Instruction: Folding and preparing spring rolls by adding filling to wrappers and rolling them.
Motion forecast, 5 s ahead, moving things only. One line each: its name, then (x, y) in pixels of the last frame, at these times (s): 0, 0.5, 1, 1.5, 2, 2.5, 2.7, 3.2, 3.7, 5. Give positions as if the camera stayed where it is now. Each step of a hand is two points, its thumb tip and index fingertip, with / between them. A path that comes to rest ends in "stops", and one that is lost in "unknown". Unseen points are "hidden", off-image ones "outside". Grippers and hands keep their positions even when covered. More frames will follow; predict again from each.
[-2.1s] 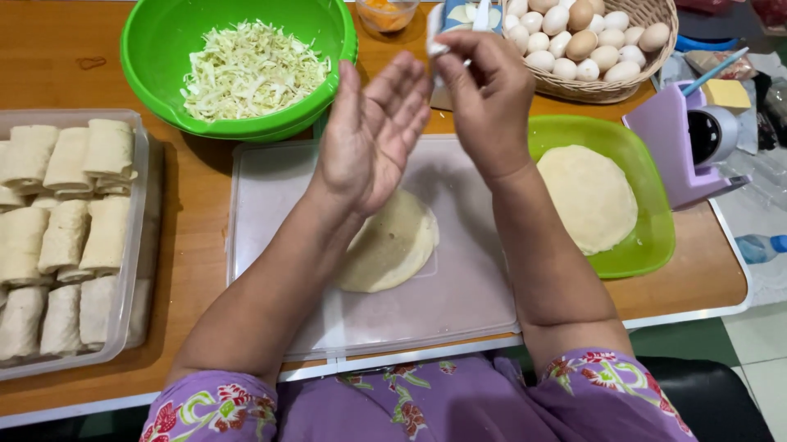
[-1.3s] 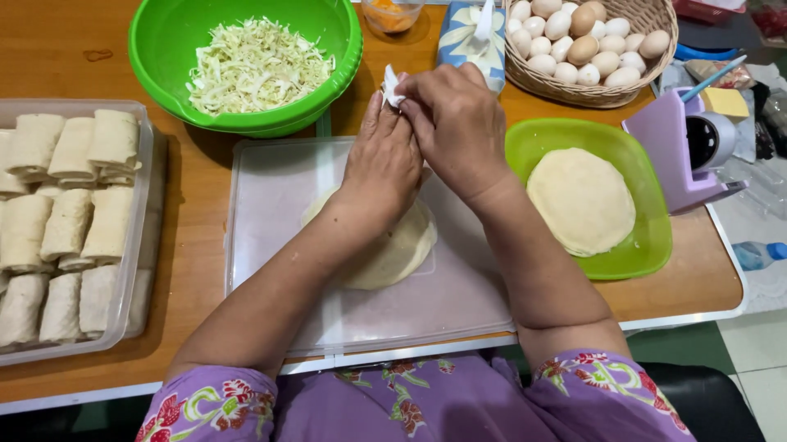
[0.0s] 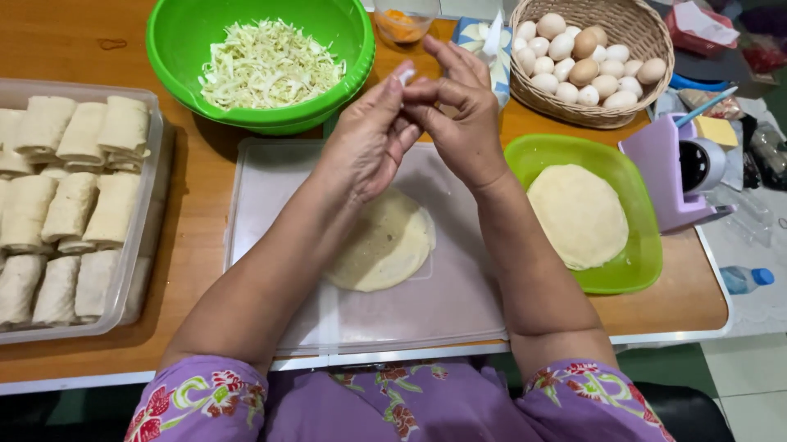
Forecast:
crumpled white tissue: (405, 77) (433, 97) (402, 78) (388, 63) (386, 52) (377, 51) (396, 78) (359, 42) hidden (434, 118)
left hand: (384, 76)/(412, 62) (416, 93)/(427, 69) (404, 84)/(411, 57) (372, 65)/(381, 35) (366, 47)/(384, 27) (374, 56)/(399, 35) (378, 58)/(404, 46) (341, 36)/(355, 11) (421, 90)/(417, 72) (434, 116)/(430, 111)
right hand: (409, 107)/(408, 88) (422, 110)/(449, 61) (449, 89)/(464, 34) (354, 179)/(374, 76) (334, 164)/(346, 64) (489, 37)/(409, 24) (497, 53)/(434, 13) (393, 131)/(389, 42) outside (774, 123)/outside

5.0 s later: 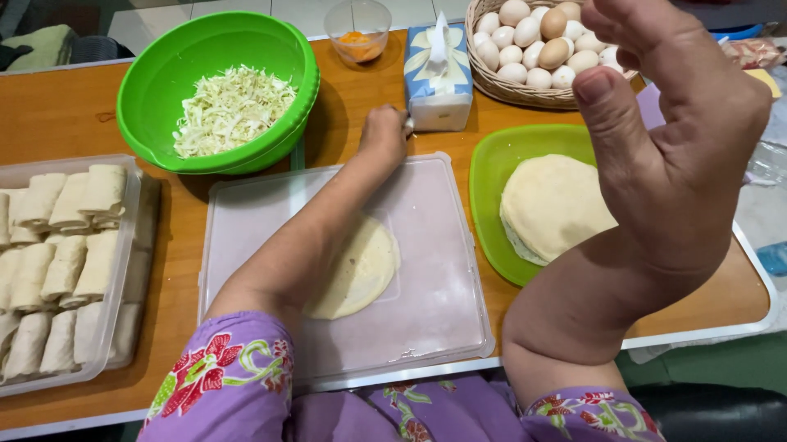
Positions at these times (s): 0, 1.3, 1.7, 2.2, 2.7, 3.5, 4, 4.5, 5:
crumpled white tissue: (408, 124) (426, 205) (427, 181) (468, 258) (457, 201) (387, 161) (379, 132) (370, 103) (370, 103)
translucent plastic lid: (344, 268) (344, 268) (347, 246) (336, 247) (341, 248) (360, 250) (366, 244) (365, 225) (365, 225)
left hand: (407, 123)/(403, 118) (422, 205)/(427, 195) (424, 191)/(424, 182) (464, 263)/(470, 252) (452, 206)/(450, 202) (388, 162)/(388, 152) (397, 123)/(396, 103) (247, 177)/(224, 141) (248, 179)/(242, 161)
right hand: (596, 90)/(618, 23) (561, 116)/(569, 53) (537, 117)/(532, 83) (461, 321)/(474, 315) (448, 325)/(445, 304) (456, 337)/(456, 317) (458, 336)/(461, 316) (343, 149)/(340, 135) (264, 51)/(264, 45)

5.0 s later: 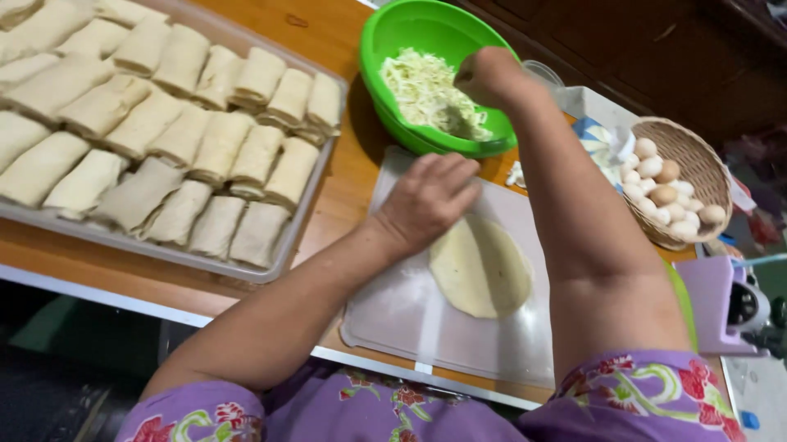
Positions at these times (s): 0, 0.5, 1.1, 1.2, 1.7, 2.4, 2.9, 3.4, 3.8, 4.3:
pinch of shredded cabbage: hidden hidden hidden (430, 76) (460, 70) (480, 268) (479, 267) (486, 269) (477, 277) (484, 281)
left hand: (460, 198)/(469, 182) (461, 192)/(459, 183) (460, 186)/(460, 175) (460, 185)/(462, 173) (458, 191)/(463, 177) (461, 222)/(470, 216) (467, 274)/(474, 254) (460, 304)/(479, 243) (465, 303)/(480, 263) (473, 284)/(476, 267)
right hand: (459, 84)/(457, 78) (423, 65)/(426, 44) (417, 80)/(431, 67) (421, 83)/(430, 70) (455, 70)/(458, 64) (493, 264)/(488, 257) (503, 284)/(493, 273) (506, 280)/(505, 267) (499, 292)/(496, 263) (503, 287)/(506, 279)

